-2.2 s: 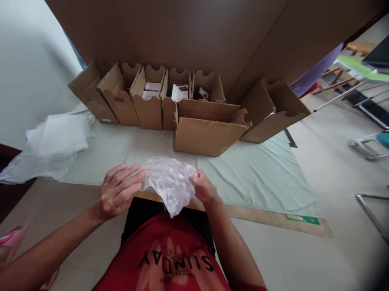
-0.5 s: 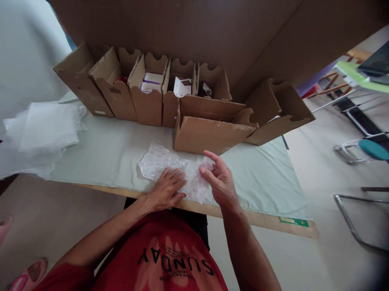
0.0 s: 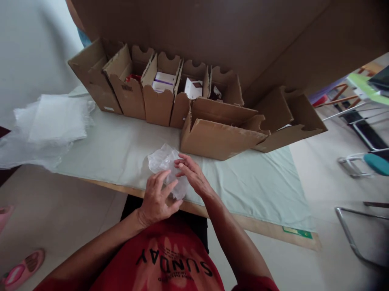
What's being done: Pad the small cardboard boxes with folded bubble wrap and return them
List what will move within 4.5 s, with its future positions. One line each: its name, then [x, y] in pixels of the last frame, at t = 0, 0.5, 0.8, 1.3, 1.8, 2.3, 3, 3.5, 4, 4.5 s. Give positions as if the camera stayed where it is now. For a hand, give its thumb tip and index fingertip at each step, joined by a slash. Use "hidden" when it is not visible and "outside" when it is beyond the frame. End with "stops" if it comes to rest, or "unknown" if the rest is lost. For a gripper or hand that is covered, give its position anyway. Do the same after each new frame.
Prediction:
crumpled bubble wrap sheet: [169, 168] [172, 167] [175, 177] [178, 178] [191, 188] outside [203, 122] [202, 121] [214, 116] [221, 117]
cardboard box with yellow-red snack bag: [221, 132] [221, 132] [221, 132] [221, 132] [221, 132] [224, 134] [221, 135] [220, 133] [220, 137] [214, 136]
left hand: [175, 194]/[175, 182] [180, 199]/[179, 178] [168, 186]/[171, 186] [164, 177]/[164, 179] [175, 168]/[181, 154] [216, 138]/[222, 140] [211, 145]/[219, 146] [210, 143]/[218, 144] [203, 141]/[210, 130] [205, 140]/[193, 118]
right hand: [178, 163]/[175, 154] [191, 187]/[179, 178] [184, 190]/[179, 184] [174, 181]/[174, 164] [196, 194]/[195, 177] [320, 128]/[388, 103] [202, 121]/[199, 125] [206, 122]/[196, 120] [213, 121]/[203, 110] [245, 146]/[243, 132]

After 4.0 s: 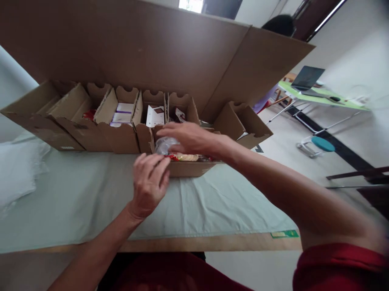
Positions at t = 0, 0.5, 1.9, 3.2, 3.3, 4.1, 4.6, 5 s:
cardboard box with yellow-red snack bag: [185, 158] [184, 155] [185, 162] [190, 162] [181, 166] [175, 172] [200, 183] [206, 171]
left hand: [165, 170]/[167, 158] [170, 165]/[156, 143] [168, 167]/[152, 147] [154, 183]/[146, 149] [147, 189]/[138, 154] [143, 199]/[135, 170] [168, 220]/[158, 196] [193, 200]/[188, 193]
right hand: [172, 146]/[161, 137] [207, 164]/[205, 148] unknown

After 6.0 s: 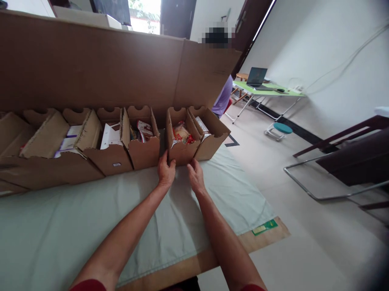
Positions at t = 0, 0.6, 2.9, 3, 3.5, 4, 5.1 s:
cardboard box with yellow-red snack bag: [182, 138] [180, 128] stops
flat bubble wrap sheet: hidden hidden outside outside outside [138, 247] [131, 247]
left hand: [173, 160]/[168, 149] [165, 194]/[158, 178] outside outside outside [128, 267]/[121, 233] [97, 257]/[94, 234]
right hand: [187, 162]/[187, 156] [160, 152]/[155, 138] [173, 204]/[177, 195] [173, 204]/[176, 196] [131, 242]/[133, 230] [140, 240]/[136, 237] [161, 225]/[163, 213]

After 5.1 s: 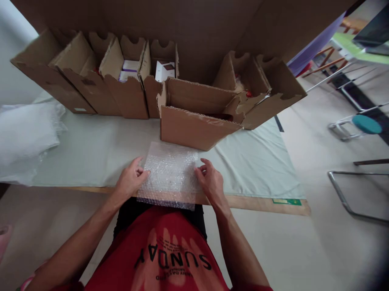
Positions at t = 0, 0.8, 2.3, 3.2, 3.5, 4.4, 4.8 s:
flat bubble wrap sheet: [171, 175] [173, 179] [179, 163] [174, 168] [158, 165] [153, 162] [152, 162]
left hand: [149, 171]/[145, 158] [149, 199]/[167, 186] [157, 164]/[156, 146] [152, 164]/[163, 167] [142, 180]/[158, 169] [142, 170]/[142, 159] [146, 176]/[148, 170]
right hand: [196, 169]/[198, 162] [192, 198]/[182, 190] [194, 176]/[194, 167] [190, 180]/[184, 181] [166, 186]/[163, 188] [164, 168]/[162, 158] [164, 178]/[156, 175]

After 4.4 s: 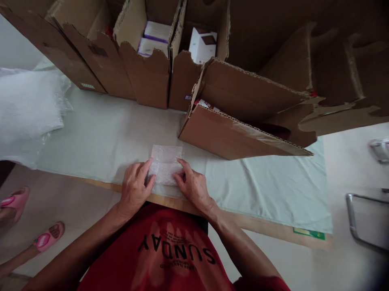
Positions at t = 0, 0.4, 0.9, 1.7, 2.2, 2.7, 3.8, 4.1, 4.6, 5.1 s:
cardboard box with dark red packet: [243, 117] [243, 117] [243, 117] [243, 117] [242, 122] [239, 125] [242, 123] [243, 119] [243, 121] [239, 120]
flat bubble wrap sheet: [166, 165] [165, 165] [169, 169] [178, 189] [340, 93] [250, 110] [218, 128] [225, 132] [232, 125] [226, 126]
left hand: [152, 173]/[154, 161] [157, 181]/[160, 175] [158, 167]/[155, 169] [179, 186]/[177, 187] [215, 129]/[222, 132] [208, 136]/[219, 139] [206, 136]/[216, 140] [208, 135]/[219, 132] [202, 129]/[215, 127] [202, 128]/[214, 125]
right hand: [177, 174]/[176, 161] [176, 186]/[167, 180] [177, 172]/[175, 165] [189, 195]/[186, 192] [350, 102]/[341, 107] [268, 110]/[267, 122] [236, 129]/[234, 137] [247, 134]/[233, 135] [257, 129]/[235, 138] [243, 130]/[231, 145]

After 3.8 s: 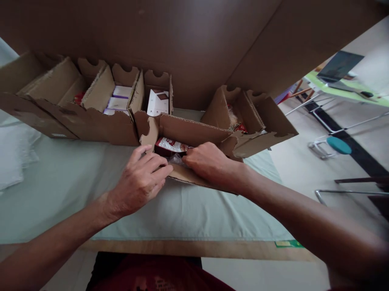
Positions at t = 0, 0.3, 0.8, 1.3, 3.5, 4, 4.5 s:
cardboard box with dark red packet: [191, 154] [191, 152] [191, 153] [188, 153] [198, 182] [199, 178] [201, 172]
flat bubble wrap sheet: [177, 159] [180, 163] [177, 159] [175, 160] [210, 114] stops
left hand: [161, 172]/[171, 172] [161, 171]/[170, 167] [156, 166]/[166, 163] [157, 165]/[166, 161] unknown
right hand: [190, 159]/[191, 164] [194, 163]/[186, 165] [189, 164]/[183, 169] [180, 166]/[183, 175] [181, 216]/[177, 205] unknown

